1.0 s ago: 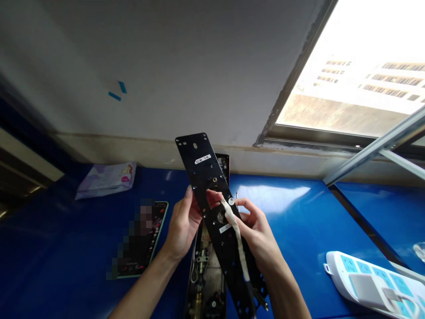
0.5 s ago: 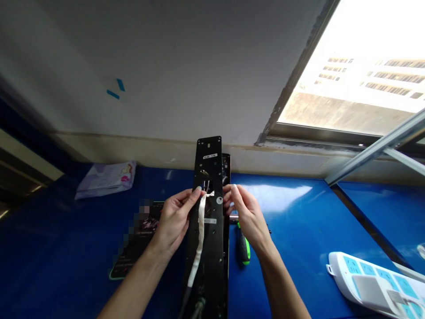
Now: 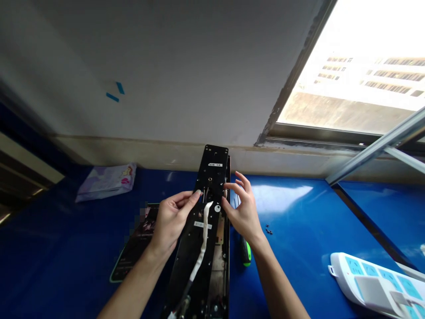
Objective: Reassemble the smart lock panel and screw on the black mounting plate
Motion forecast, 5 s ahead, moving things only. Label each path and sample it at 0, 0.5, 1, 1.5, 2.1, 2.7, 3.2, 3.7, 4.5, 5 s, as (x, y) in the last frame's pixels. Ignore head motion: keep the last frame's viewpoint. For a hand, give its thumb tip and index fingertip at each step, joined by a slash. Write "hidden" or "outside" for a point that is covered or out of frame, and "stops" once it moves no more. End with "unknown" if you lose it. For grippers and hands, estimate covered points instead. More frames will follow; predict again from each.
black mounting plate with white cable: (203, 229) (210, 229) (212, 227) (213, 231) stops
green and black screwdriver: (246, 246) (246, 246) (246, 246) (246, 246) (246, 246) (246, 246) (246, 246) (246, 246) (246, 246) (242, 232)
left hand: (205, 194)/(202, 196) (209, 193)/(208, 197) (206, 193)/(204, 192) (206, 195)/(205, 184) (212, 195)/(206, 180) (211, 197)/(205, 184) (209, 197)/(210, 187) (210, 197)/(210, 189) stops
right hand: (222, 198)/(221, 190) (224, 199)/(222, 197) (223, 197)/(222, 197) (225, 199)/(222, 195) (225, 202)/(229, 192) (225, 201)/(232, 185) (225, 208)/(220, 202) (225, 195)/(219, 185) (228, 202)/(226, 188) (239, 221)/(246, 222)

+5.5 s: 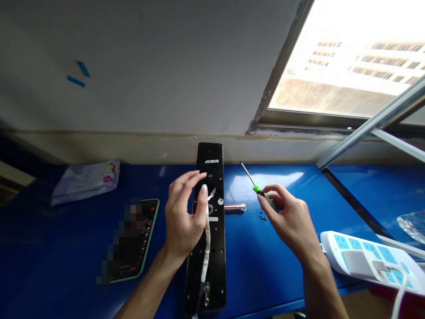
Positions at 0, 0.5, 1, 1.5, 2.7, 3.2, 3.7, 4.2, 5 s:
green and black screwdriver: (260, 192) (326, 199) (324, 204) (328, 204) (346, 186) (283, 141) (175, 116) (144, 130) (136, 140)
small black screw: hidden hidden hidden (268, 218) (257, 205) (220, 187) (180, 172) (171, 170) (166, 174)
left hand: (205, 188)/(207, 175) (254, 210)/(257, 216) (262, 218)/(264, 219) (261, 221)/(264, 218) (254, 207)/(250, 210) (223, 190)/(222, 193) (199, 186)/(196, 170) (198, 191)/(197, 177) (199, 191)/(199, 178)
right hand: (258, 195)/(261, 197) (307, 187)/(315, 185) (302, 193)/(307, 192) (303, 193)/(309, 193) (312, 167)/(331, 163) (268, 154)/(300, 100) (214, 146)/(225, 106) (196, 154)/(190, 118) (192, 159)/(178, 119)

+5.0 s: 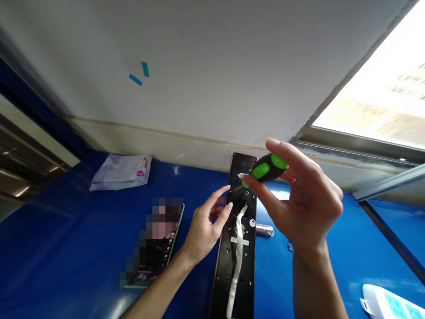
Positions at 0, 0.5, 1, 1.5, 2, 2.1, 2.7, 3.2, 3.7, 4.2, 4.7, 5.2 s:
black mounting plate with white cable: (238, 243) (239, 243) (239, 244) (239, 243) (238, 243) (238, 243) (240, 250) stops
green and black screwdriver: (260, 173) (275, 176) (282, 180) (275, 169) (263, 168) (260, 169) (264, 177) (265, 175) (267, 181) (276, 181) (276, 180) (271, 178)
small black screw: (230, 194) (229, 198) (229, 204) (236, 193) (234, 192) (234, 193) (236, 200) (243, 208) (246, 211) (247, 206) stops
left hand: (232, 205)/(231, 189) (227, 205)/(228, 192) (228, 206)/(229, 207) (228, 205)/(228, 190) (231, 204)/(225, 189) (231, 204)/(226, 189) (232, 204)/(229, 192) (236, 203)/(237, 196) (238, 205)/(237, 198) (238, 205)/(237, 195) stops
right hand: (251, 177)/(270, 140) (258, 181)/(308, 141) (261, 186)/(316, 140) (261, 174)/(296, 135) (253, 173)/(271, 139) (249, 173)/(268, 140) (264, 176)/(272, 150) (270, 173)/(270, 141) (275, 176)/(273, 147) (264, 177)/(283, 152) (278, 169)/(283, 147) (282, 167)/(280, 141)

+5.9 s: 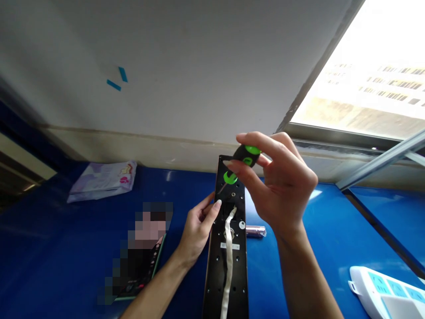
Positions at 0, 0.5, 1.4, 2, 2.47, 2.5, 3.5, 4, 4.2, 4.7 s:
black mounting plate with white cable: (228, 247) (227, 249) (234, 238) (234, 238) (234, 238) (234, 238) (234, 238) (234, 238) (234, 238) (232, 247)
green and black screwdriver: (238, 166) (226, 174) (325, 206) (322, 208) (316, 207) (316, 207) (343, 204) (342, 196) (339, 186) (309, 171)
small black screw: hidden hidden hidden hidden (283, 237) (284, 237) (293, 230) (281, 224) (274, 217) (273, 204)
left hand: (224, 202)/(225, 192) (225, 203)/(225, 191) (278, 234)/(280, 239) (277, 250)/(275, 245) (278, 252)/(279, 245) (278, 252)/(279, 245) (276, 230)/(272, 231) (268, 221)/(265, 224) (265, 214)/(263, 214) (234, 195)/(238, 184)
right hand: (235, 160)/(233, 137) (223, 177)/(211, 155) (316, 202)/(317, 192) (315, 202)/(315, 192) (308, 203)/(309, 191) (308, 202)/(309, 191) (342, 201)/(342, 184) (336, 193)/(351, 172) (331, 181)/(352, 159) (302, 171)/(320, 141)

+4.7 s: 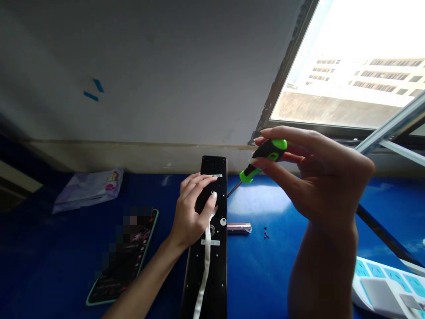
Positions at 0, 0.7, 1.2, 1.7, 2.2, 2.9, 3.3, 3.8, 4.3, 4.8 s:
green and black screwdriver: (257, 164) (239, 163) (236, 164) (236, 166) (238, 168) (238, 167) (241, 165) (238, 167) (240, 170) (238, 164)
small black screw: (226, 197) (220, 192) stops
left hand: (212, 194)/(217, 183) (213, 202)/(211, 180) (215, 201)/(212, 181) stops
right hand: (256, 164)/(259, 136) (243, 157)/(234, 135) (248, 154)/(232, 133) (245, 161)/(233, 138) (240, 165)/(238, 143) (248, 162)/(235, 136) (254, 155)/(240, 134) (242, 163)/(237, 142) (240, 164)/(238, 144) (249, 158)/(238, 131)

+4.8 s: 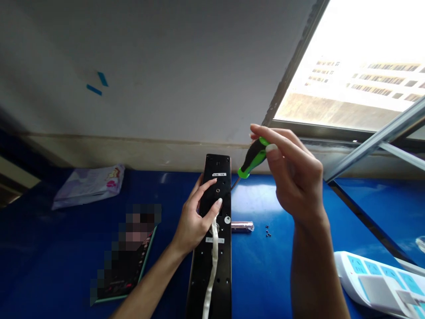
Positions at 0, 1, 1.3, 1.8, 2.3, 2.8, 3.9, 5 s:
black mounting plate with white cable: (214, 242) (214, 242) (215, 240) (221, 224) stops
green and black screwdriver: (250, 162) (246, 165) (265, 163) (299, 206) (303, 201) (298, 201) (311, 201) (318, 197)
small black screw: hidden hidden hidden hidden hidden hidden (276, 234) (264, 228)
left hand: (222, 200)/(218, 181) (219, 199)/(209, 176) (218, 195)/(209, 174) (230, 188)/(234, 172) (268, 238)/(268, 240) (267, 240)/(264, 241) (265, 237)/(261, 242) (257, 229)/(258, 229)
right hand: (261, 156)/(253, 129) (245, 168)/(237, 140) (259, 166)/(264, 137) (289, 206)/(292, 189) (296, 200)/(302, 187) (293, 199)/(299, 186) (303, 203)/(311, 185) (315, 200)/(329, 175)

